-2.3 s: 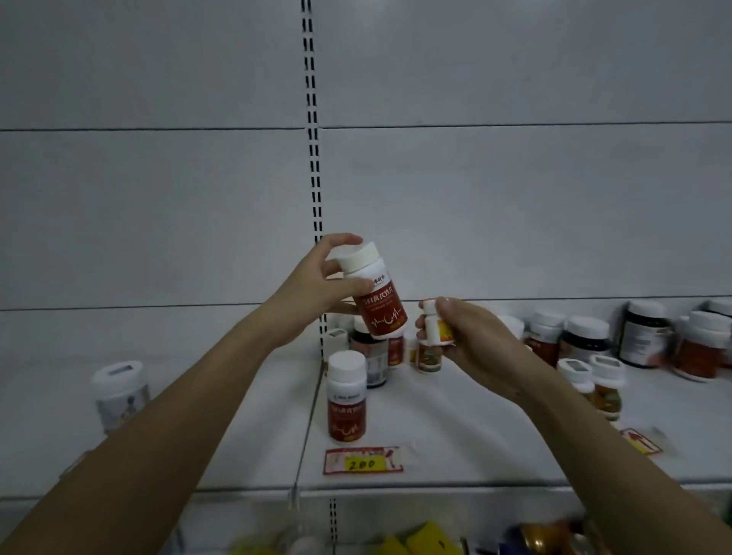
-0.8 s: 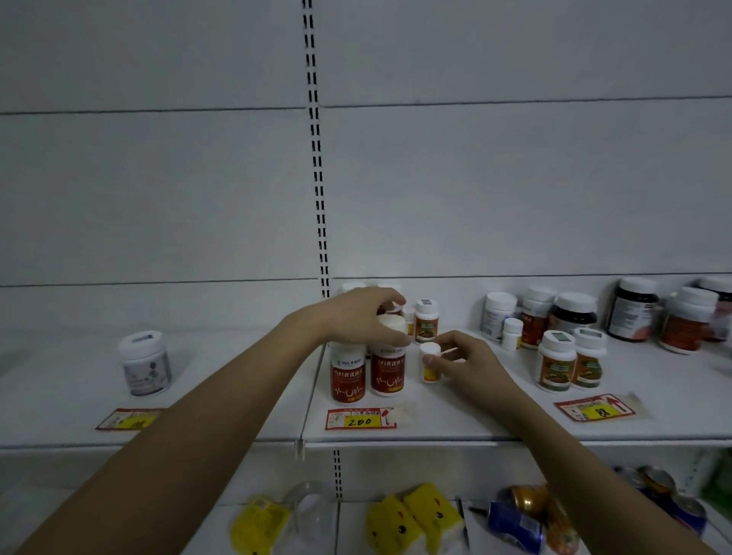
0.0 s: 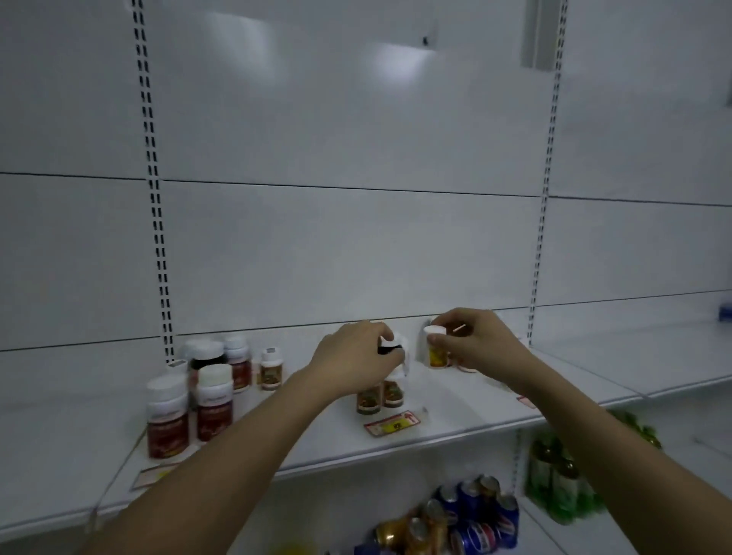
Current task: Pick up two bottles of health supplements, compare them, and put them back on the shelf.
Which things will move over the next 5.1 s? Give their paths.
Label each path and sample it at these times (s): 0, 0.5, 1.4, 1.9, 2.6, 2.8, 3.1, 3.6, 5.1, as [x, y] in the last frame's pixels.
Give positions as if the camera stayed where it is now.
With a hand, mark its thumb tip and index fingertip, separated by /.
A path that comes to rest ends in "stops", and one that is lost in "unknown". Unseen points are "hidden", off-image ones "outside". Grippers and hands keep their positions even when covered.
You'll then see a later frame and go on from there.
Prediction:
small white bottle with yellow label: [436, 346] [601, 368] [537, 375] [594, 374] hidden hidden hidden hidden hidden
white bottle with green and orange label: [174, 372] [174, 372] [174, 372] [174, 372] [174, 372] [174, 372] [174, 372] [175, 373] [138, 284]
dark bottle with pink label: [206, 358] [206, 358] [206, 358] [206, 358] [206, 358] [206, 358] [206, 358] [207, 368] [175, 287]
left hand: [406, 345]/[396, 333] [537, 386]/[520, 377] [504, 390]/[486, 377] [472, 364]/[457, 366] [160, 400]/[136, 405] [126, 385]/[112, 388] [117, 369]/[121, 367] [173, 381]/[162, 359] [140, 301]/[146, 272]
right hand: [429, 334]/[430, 326] [592, 358]/[588, 352] [533, 375]/[528, 364] [524, 325]/[527, 334] [283, 373]/[296, 378] [242, 352]/[258, 364] [218, 326]/[228, 337] [196, 345]/[210, 334] [169, 251]/[176, 254]

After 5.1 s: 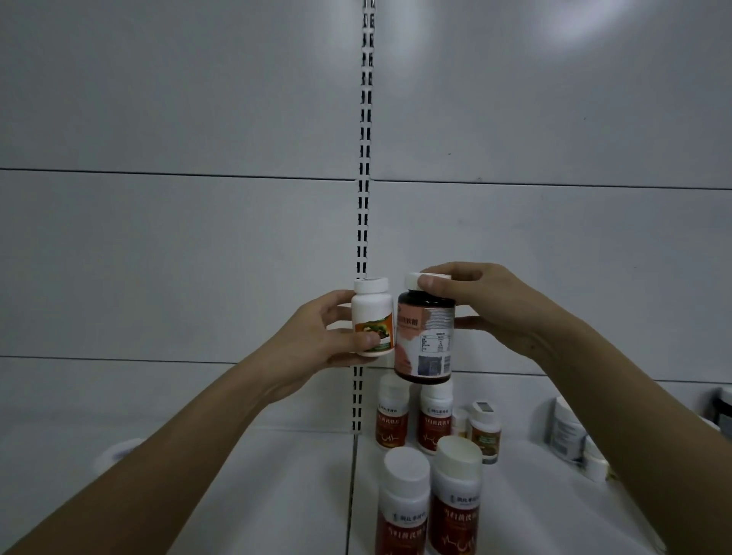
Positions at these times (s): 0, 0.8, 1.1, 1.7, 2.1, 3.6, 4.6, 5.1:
white bottle with green and orange label: [372, 317] [233, 328] [46, 325] outside outside outside outside outside
dark bottle with pink label: [424, 328] [296, 329] [139, 337] outside outside outside hidden hidden
left hand: [376, 342]/[373, 299] [235, 354]/[238, 301] [55, 356]/[67, 297] outside outside outside outside/[684, 515] [653, 479]/[661, 470]
right hand: [424, 279]/[415, 280] [300, 267]/[284, 265] [156, 271]/[143, 269] outside outside outside outside/[730, 471] outside

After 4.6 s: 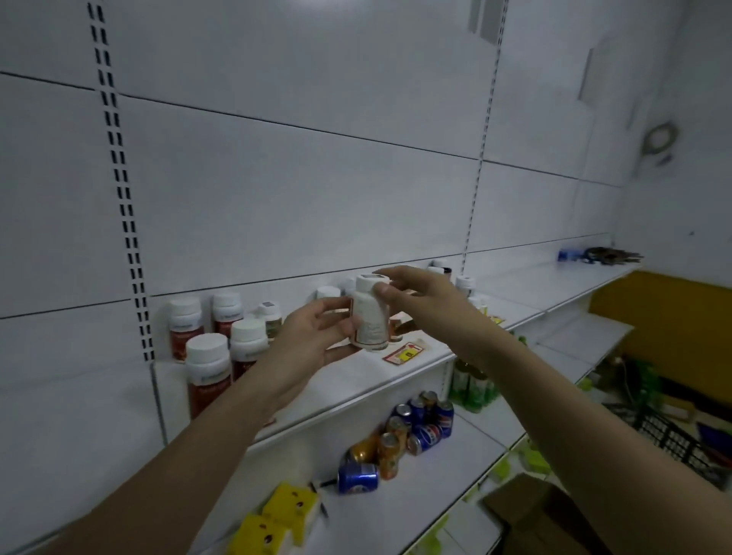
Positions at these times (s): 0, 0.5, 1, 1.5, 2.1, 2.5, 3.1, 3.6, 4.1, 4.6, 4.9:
white bottle with green and orange label: [371, 311] [417, 275] [434, 299] [425, 313] [423, 314] [424, 314] [437, 315] hidden hidden hidden hidden
white bottle with red label: [185, 327] [185, 327] [185, 327] [185, 327] [185, 327] [185, 327] [185, 327] [185, 327] [187, 328] [191, 303] [213, 216]
white bottle with red label: [228, 314] [228, 314] [228, 314] [228, 314] [228, 314] [228, 314] [228, 314] [228, 314] [223, 321] [236, 264] [256, 196]
left hand: [355, 317]/[357, 300] [360, 309]/[363, 304] [360, 345]/[347, 338] [361, 343]/[344, 337] [391, 345]/[354, 340] [381, 345]/[350, 339] [281, 243]/[272, 251] [162, 291]/[150, 285] [188, 317]/[175, 308] [201, 291]/[183, 282] [219, 191]/[196, 190]
right hand: [378, 281]/[370, 272] [418, 260]/[416, 259] [423, 288]/[420, 284] [416, 305]/[407, 302] [415, 308]/[407, 302] [416, 305]/[408, 298] [357, 237]/[354, 244] [227, 273]/[235, 274] [215, 308]/[227, 308] [232, 246]/[239, 243] [257, 166]/[255, 173]

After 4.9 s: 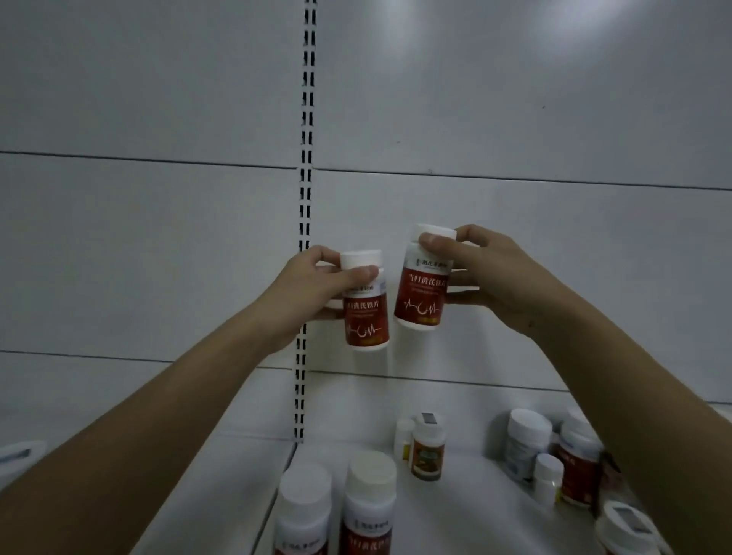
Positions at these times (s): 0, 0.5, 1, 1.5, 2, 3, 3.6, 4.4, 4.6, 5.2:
white bottle with red label: [365, 301] [424, 256] [386, 285] [318, 373] [310, 433] [308, 448] stops
white bottle with red label: [424, 277] [478, 254] [449, 287] [391, 371] [379, 430] [360, 444] [366, 459] stops
small white bottle with yellow label: [404, 441] [404, 441] [404, 441] [404, 441] [404, 441] [404, 441] [404, 441] [404, 441] [403, 440] [389, 376]
white bottle with green and orange label: [428, 446] [428, 446] [428, 446] [428, 446] [428, 446] [428, 446] [428, 446] [427, 446] [428, 446] [433, 416]
left hand: [373, 271]/[355, 267] [444, 210]/[432, 208] [407, 245]/[386, 239] [330, 345]/[319, 329] [325, 445]/[320, 416] [296, 441]/[319, 435] [294, 404]/[322, 419] [389, 443]/[409, 416] [389, 444]/[403, 423] [383, 376]/[388, 355]
right hand: [425, 238]/[429, 247] [496, 201]/[468, 217] [456, 243]/[440, 246] [388, 335]/[389, 337] [369, 436]/[371, 432] [374, 447]/[358, 445] [421, 387]/[400, 393] [426, 419]/[430, 402] [429, 430]/[431, 411] [435, 399]/[441, 390]

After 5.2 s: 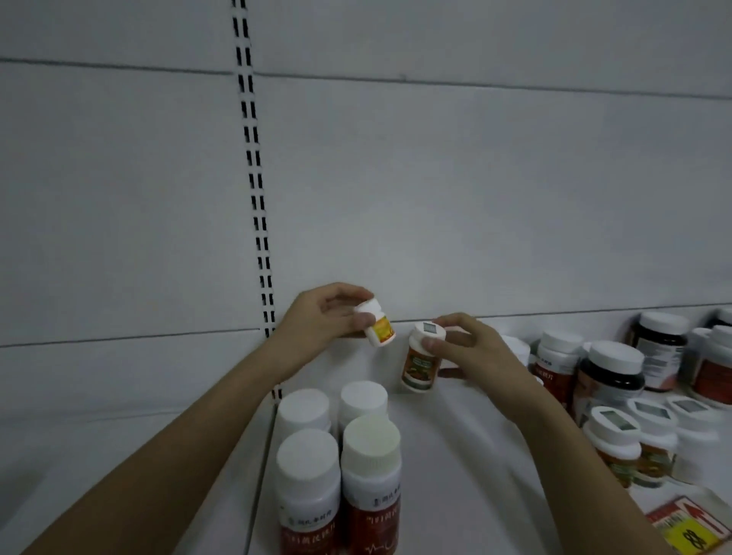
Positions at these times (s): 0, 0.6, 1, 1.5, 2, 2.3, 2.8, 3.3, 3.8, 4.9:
small white bottle with yellow label: [375, 323] [365, 223] [512, 247] outside outside [703, 391] [700, 384] outside outside outside
white bottle with green and orange label: [422, 357] [460, 259] [590, 274] outside outside outside [699, 409] [714, 427] stops
left hand: [368, 323]/[371, 301] [363, 208]/[391, 186] [502, 269]/[540, 193] outside outside [704, 410]/[657, 344] [684, 400]/[664, 346] outside outside outside
right hand: [424, 339]/[427, 330] [467, 210]/[447, 221] [614, 210]/[567, 221] outside outside outside [726, 391]/[694, 373] outside outside outside

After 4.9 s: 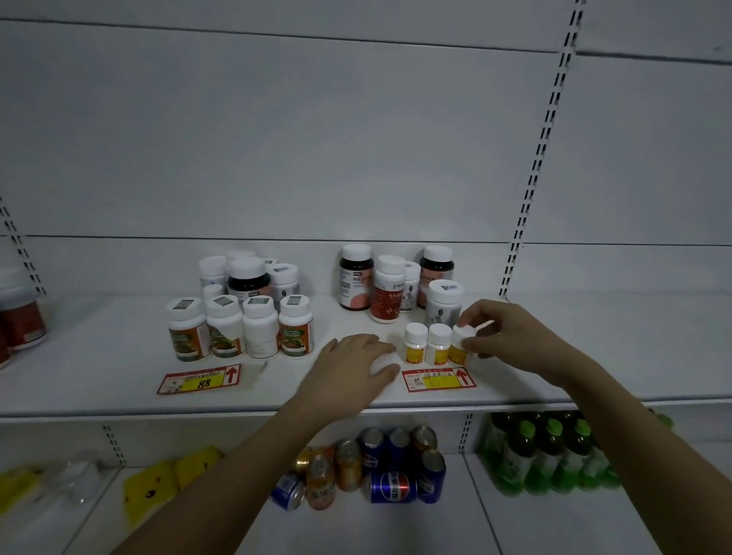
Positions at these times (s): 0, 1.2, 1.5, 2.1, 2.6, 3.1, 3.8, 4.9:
white jar with white and grey label: [214, 272] [216, 273] [217, 273] [170, 164] [178, 216] [182, 207] [159, 175] outside
white bottle with red label: [240, 257] [232, 281] [234, 280] [226, 175] [226, 188] [216, 193] [202, 167] [55, 214]
left hand: [395, 363]/[395, 341] [209, 280]/[217, 258] [219, 282]/[215, 264] [152, 157]/[169, 148] [167, 193]/[176, 177] [165, 198]/[168, 171] [140, 176]/[142, 143] outside
right hand: [461, 343]/[458, 329] [218, 253]/[242, 248] [224, 263]/[235, 247] [222, 145]/[220, 134] [219, 148]/[204, 160] [200, 152]/[199, 170] [201, 121]/[191, 123] [30, 175]/[27, 166]

